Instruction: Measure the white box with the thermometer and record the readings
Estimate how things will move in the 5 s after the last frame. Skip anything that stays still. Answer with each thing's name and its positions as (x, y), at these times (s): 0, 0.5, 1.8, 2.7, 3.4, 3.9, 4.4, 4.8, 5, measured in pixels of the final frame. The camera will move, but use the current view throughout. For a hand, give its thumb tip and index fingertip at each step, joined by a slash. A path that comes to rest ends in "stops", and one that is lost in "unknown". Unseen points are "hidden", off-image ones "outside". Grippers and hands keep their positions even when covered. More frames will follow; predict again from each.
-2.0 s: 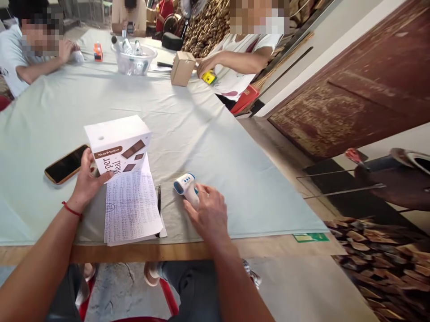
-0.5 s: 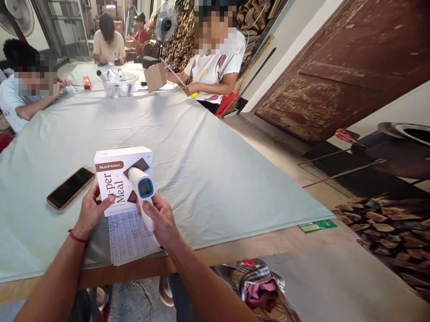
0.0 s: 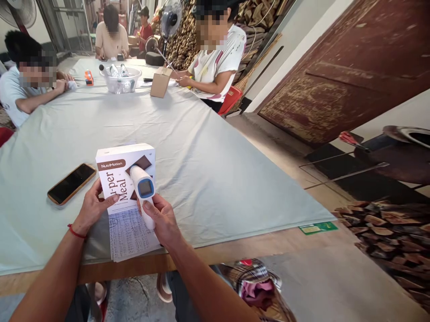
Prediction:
white Super Meal box: (126, 179) (125, 178) (108, 164) (113, 165) stops
white and blue infrared thermometer: (144, 192) (143, 193) (166, 190) (187, 194) (190, 201) stops
black pen: (161, 218) (161, 218) (161, 218) (161, 218) (175, 214) (202, 232) (199, 234) (194, 236) (194, 236)
left hand: (121, 196)/(114, 179) (120, 195)/(114, 179) (102, 187)/(83, 170) (135, 214)/(137, 212) (146, 230)/(147, 223) (155, 246)/(159, 230) stops
right hand: (143, 201)/(139, 202) (142, 202)/(135, 196) (165, 200)/(160, 197) (187, 202)/(193, 193) (177, 213)/(166, 202) (190, 220)/(180, 219) (172, 232)/(172, 236) stops

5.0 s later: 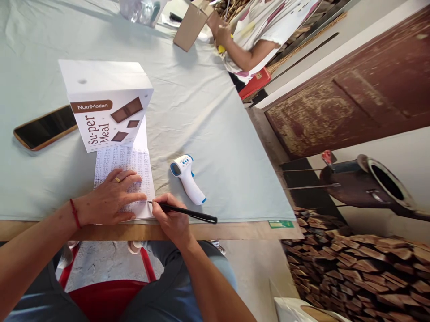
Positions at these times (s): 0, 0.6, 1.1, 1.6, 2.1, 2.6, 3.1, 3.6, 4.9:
left hand: (134, 212)/(146, 202) (134, 212)/(145, 201) (135, 212)/(145, 201) (138, 216)/(148, 183) (139, 216)/(148, 180) (136, 213)/(144, 198) (137, 213)/(145, 200) stops

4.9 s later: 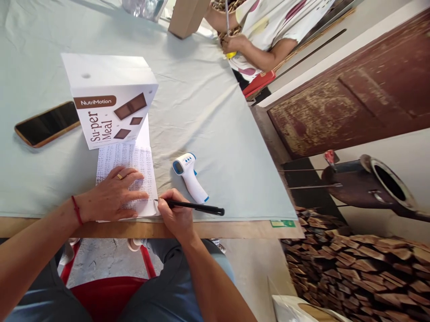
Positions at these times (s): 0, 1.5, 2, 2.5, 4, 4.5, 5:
white Super Meal box: (111, 100) (95, 101) (113, 120) (113, 120) (87, 93) (99, 95) (99, 95)
white and blue infrared thermometer: (189, 174) (142, 139) (142, 142) (142, 143) (205, 157) (184, 159) (188, 172)
black pen: (189, 206) hidden hidden hidden (160, 189) stops
left hand: (137, 212)/(147, 200) (90, 126)/(72, 102) (100, 135)/(90, 114) (100, 138)/(92, 119) (79, 127)/(49, 87) (119, 166)/(124, 153) (126, 182)/(130, 171)
right hand: (162, 200)/(160, 205) (143, 149)/(132, 161) (138, 151)/(129, 155) (137, 155)/(128, 154) (191, 166)/(180, 174) (175, 167)/(182, 160) (163, 177)/(169, 172)

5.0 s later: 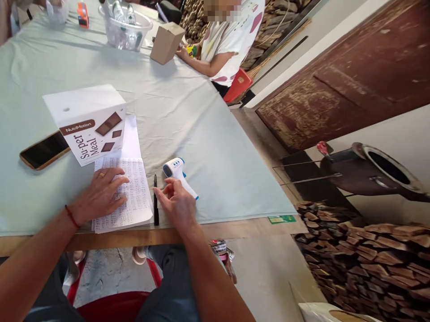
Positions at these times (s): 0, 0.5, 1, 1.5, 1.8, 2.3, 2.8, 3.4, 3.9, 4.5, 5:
black pen: (155, 199) (165, 203) (170, 228) (173, 228) (170, 230) (170, 232) (170, 230) (173, 229) stops
left hand: (123, 195)/(126, 184) (131, 213)/(133, 193) (132, 216)/(134, 197) stops
right hand: (157, 186)/(164, 181) (167, 193)/(156, 185) (157, 217)/(145, 206) (146, 218)/(145, 224) (145, 219)/(144, 225) (145, 219)/(145, 226) (146, 218)/(145, 225) (147, 218)/(147, 224) stops

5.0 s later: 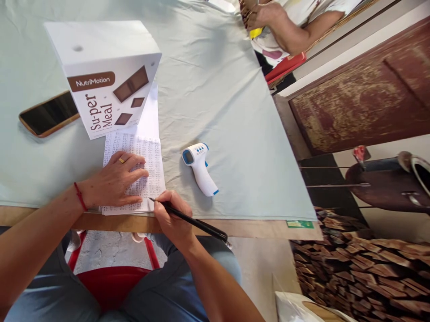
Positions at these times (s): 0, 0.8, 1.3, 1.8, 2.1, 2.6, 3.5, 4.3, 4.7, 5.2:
white Super Meal box: (105, 77) (105, 77) (105, 77) (98, 82) (95, 85) (118, 107) (121, 106) (94, 68) (101, 73) (101, 73)
white and blue infrared thermometer: (199, 166) (199, 166) (199, 166) (192, 155) (188, 154) (154, 150) (153, 153) (199, 154) (200, 161) (200, 161)
black pen: (189, 219) (186, 219) (197, 216) (157, 177) (157, 177) (157, 177) (157, 177) (157, 177) (157, 177) (181, 179)
left hand: (142, 197)/(144, 179) (142, 197)/(144, 179) (138, 176)/(143, 164) unknown
right hand: (158, 203)/(159, 210) (159, 203)/(158, 209) (168, 190)/(165, 192) (182, 169)/(183, 153) (185, 165)/(188, 157) (151, 160)/(140, 170) (148, 162)/(135, 161) (186, 164)/(194, 156) (172, 168)/(178, 161) (180, 184)/(175, 166)

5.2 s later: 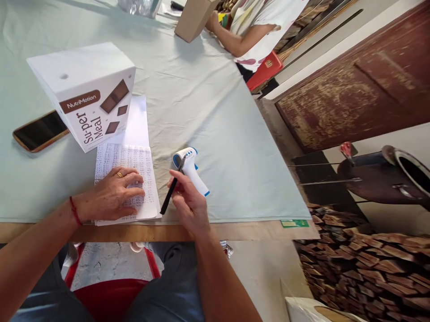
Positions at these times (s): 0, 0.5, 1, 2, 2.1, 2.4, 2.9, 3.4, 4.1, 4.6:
white Super Meal box: (88, 95) (88, 95) (88, 95) (88, 95) (88, 95) (88, 95) (88, 95) (88, 95) (88, 95) (80, 99)
black pen: (173, 186) (192, 215) (196, 216) (186, 221) (187, 220) (187, 221) (189, 219) (193, 218) (174, 192) (152, 186)
left hand: (137, 208)/(142, 198) (138, 210)/(146, 200) (137, 211)/(145, 200) (137, 211)/(145, 201) (137, 210)/(145, 201) (138, 211)/(144, 201) (137, 210)/(144, 201) (137, 210)/(145, 201) (134, 192)/(142, 185) (90, 133)/(63, 109)
right hand: (172, 192)/(167, 174) (168, 201)/(168, 195) (161, 206)/(159, 204) (154, 208)/(153, 215) (155, 208)/(154, 214) (155, 208)/(154, 214) (156, 207)/(156, 215) (159, 207)/(159, 213) (171, 180)/(162, 169) (168, 175)/(156, 160)

